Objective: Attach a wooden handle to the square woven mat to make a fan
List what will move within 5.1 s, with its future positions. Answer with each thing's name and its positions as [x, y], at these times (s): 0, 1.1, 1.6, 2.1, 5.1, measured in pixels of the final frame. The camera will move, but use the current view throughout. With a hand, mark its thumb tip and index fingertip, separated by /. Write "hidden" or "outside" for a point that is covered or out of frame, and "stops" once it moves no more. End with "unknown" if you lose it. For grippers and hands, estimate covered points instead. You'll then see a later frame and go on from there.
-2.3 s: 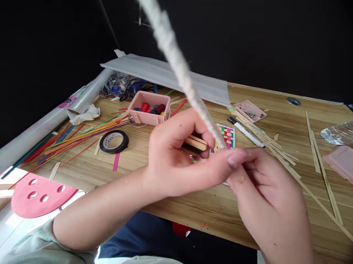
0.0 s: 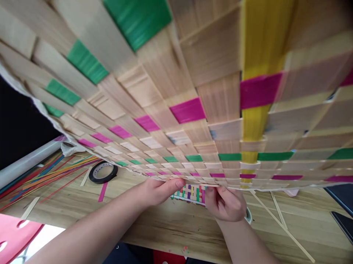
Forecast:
round woven fan with pink handle: [188, 106] [178, 100] [167, 100] [149, 99] [173, 102]
left hand: [185, 181]/[180, 197] [176, 147]/[173, 157] [177, 148]/[172, 164] [172, 144]/[164, 167] [176, 155]/[178, 149]
right hand: [211, 184]/[208, 187] [205, 171]/[202, 170] [206, 172]/[205, 173] [227, 159]/[228, 162] [201, 180]/[203, 179]

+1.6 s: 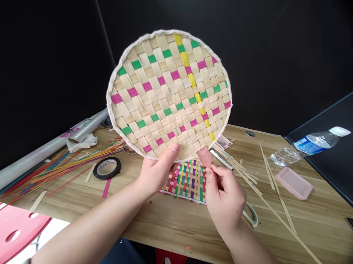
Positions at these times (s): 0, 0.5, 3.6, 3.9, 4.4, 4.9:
round woven fan with pink handle: [170, 96] [152, 95] [177, 98] [184, 98] [179, 101] [235, 138]
left hand: [180, 144]/[174, 161] [175, 140]/[167, 163] [179, 151]/[181, 146] unknown
right hand: [209, 170]/[209, 171] [231, 158]/[232, 160] [205, 179]/[206, 177] [206, 178]/[209, 176] [206, 173]/[206, 172] [248, 156]/[249, 157]

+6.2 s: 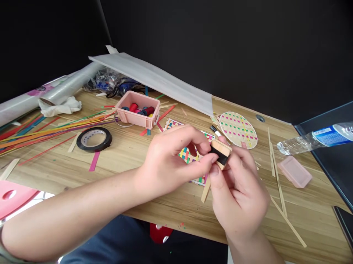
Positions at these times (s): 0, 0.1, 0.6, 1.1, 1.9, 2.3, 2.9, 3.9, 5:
wooden fan handle: [212, 172] [208, 176] [199, 176] [201, 173] [201, 179] [206, 176] [209, 179] [213, 198] [193, 219]
piece of black tape: [220, 155] [217, 154] [219, 150] [227, 148] [220, 157] [219, 149] [215, 154] [217, 165] [195, 144]
left hand: [216, 155]/[208, 156] [212, 153]/[207, 154] [212, 151]/[213, 153] [219, 158]/[221, 157] [207, 153]/[205, 161] [206, 140]/[201, 145] [217, 154]/[203, 168] [216, 155]/[205, 174] [201, 134]/[198, 150]
right hand: [211, 168]/[220, 141] [215, 168]/[217, 142] [216, 163]/[215, 134] [222, 161]/[224, 132] [212, 162]/[216, 144] [221, 156]/[218, 149] [218, 152]/[213, 157] [221, 155]/[219, 174] [203, 162]/[202, 157]

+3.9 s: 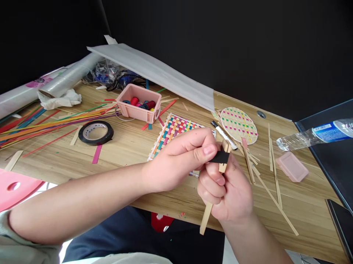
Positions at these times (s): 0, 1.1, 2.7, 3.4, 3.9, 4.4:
wooden fan handle: [215, 187] [196, 207] [173, 224] [174, 220] [171, 225] [170, 207]
piece of black tape: [220, 157] [198, 137] hidden [204, 172] [205, 175] [193, 143]
scissors with pale handles: hidden [227, 204] [220, 261] [194, 244] hidden hidden
left hand: [220, 146]/[209, 165] [205, 126]/[201, 143] [228, 174]/[206, 182] [206, 164]/[209, 177] [208, 169]/[208, 182] [195, 134]/[201, 152]
right hand: [223, 148]/[222, 166] [205, 155]/[204, 150] outside/[184, 258] outside/[170, 241] unknown

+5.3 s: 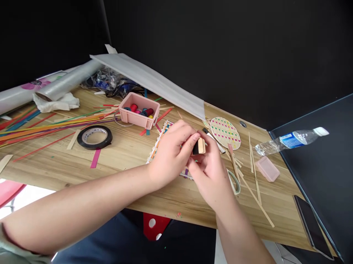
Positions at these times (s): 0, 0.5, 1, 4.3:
wooden fan handle: [201, 148] [198, 173] [203, 174] [204, 154]
piece of black tape: [196, 147] [202, 155] [205, 160] hidden
short bamboo strip: [5, 163] [5, 163] [5, 163] outside
left hand: [201, 137]/[198, 149] [208, 141]/[196, 156] [211, 143]/[198, 158] outside
right hand: [187, 158]/[195, 134] [212, 147]/[203, 165] [203, 163]/[204, 170] [145, 193]/[138, 187]

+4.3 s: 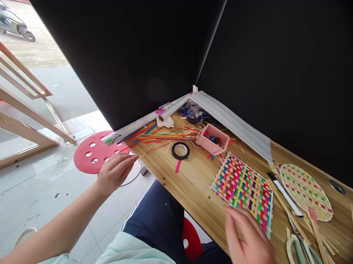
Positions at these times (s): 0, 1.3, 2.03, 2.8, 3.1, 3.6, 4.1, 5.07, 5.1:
wooden fan handle: [288, 210] [288, 210] [299, 215] outside outside outside outside outside outside
short bamboo strip: [138, 156] [231, 207] [264, 218] outside outside outside outside outside outside
left hand: [135, 162]/[140, 160] [213, 198]/[210, 196] [239, 214]/[229, 211] outside/[349, 251] outside/[342, 260] outside/[333, 258] [301, 247]/[288, 249] [295, 263]/[289, 259] [293, 261]/[288, 260]
right hand: [226, 217]/[220, 209] [234, 193]/[233, 195] [292, 202]/[288, 201] outside outside outside [271, 262]/outside outside outside

